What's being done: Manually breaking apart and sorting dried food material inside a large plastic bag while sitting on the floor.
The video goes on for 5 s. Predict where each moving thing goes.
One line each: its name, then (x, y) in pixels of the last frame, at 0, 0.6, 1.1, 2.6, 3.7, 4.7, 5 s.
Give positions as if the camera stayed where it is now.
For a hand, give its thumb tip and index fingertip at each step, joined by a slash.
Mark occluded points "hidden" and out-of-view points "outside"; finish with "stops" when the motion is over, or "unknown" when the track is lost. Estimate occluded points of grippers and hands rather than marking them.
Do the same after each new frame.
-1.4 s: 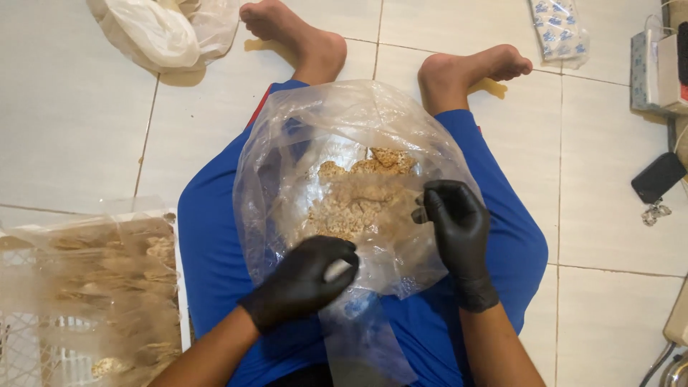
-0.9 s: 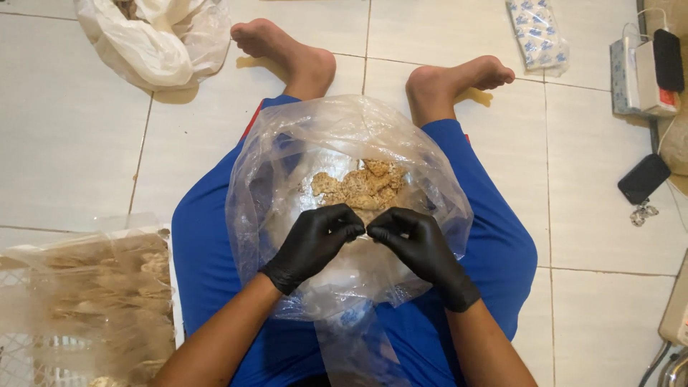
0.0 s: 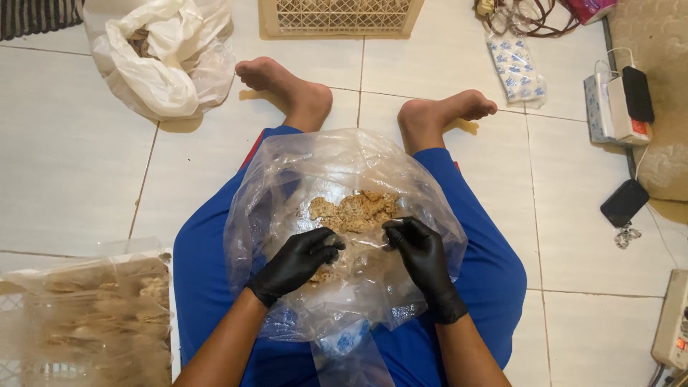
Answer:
small clear plastic pouch of crackers: (353, 263) (354, 269) (349, 265) (347, 261) (343, 261) (340, 254) (343, 251)
left hand: (341, 252)/(337, 252) (361, 261)/(358, 239) (351, 255)/(349, 252) (338, 238)/(345, 241) (341, 240)/(341, 235) (326, 226)/(323, 223) (332, 239)/(335, 235)
right hand: (388, 230)/(389, 231) (358, 250)/(365, 244) (374, 248)/(368, 234) (370, 254)/(366, 239) (355, 250)/(355, 244) (361, 226)/(362, 218) (361, 227)/(365, 227)

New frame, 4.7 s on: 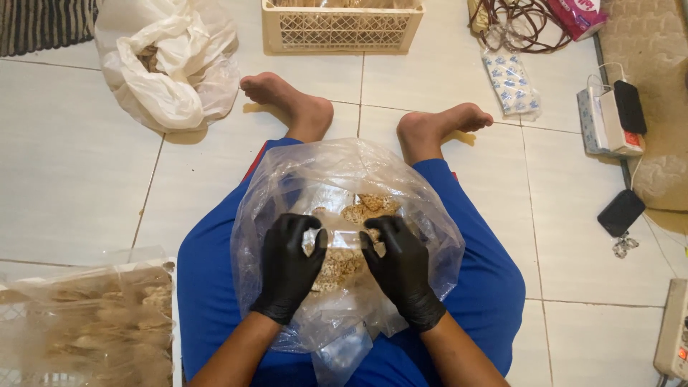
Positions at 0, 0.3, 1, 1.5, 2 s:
left hand: (325, 234)/(323, 231) (332, 247)/(334, 243) (337, 238)/(330, 241) (328, 242)/(332, 242) (330, 239)/(321, 244)
right hand: (360, 234)/(361, 226) (360, 235)/(364, 235) (369, 232)/(376, 234) (374, 236)/(370, 239) (360, 244)/(369, 232)

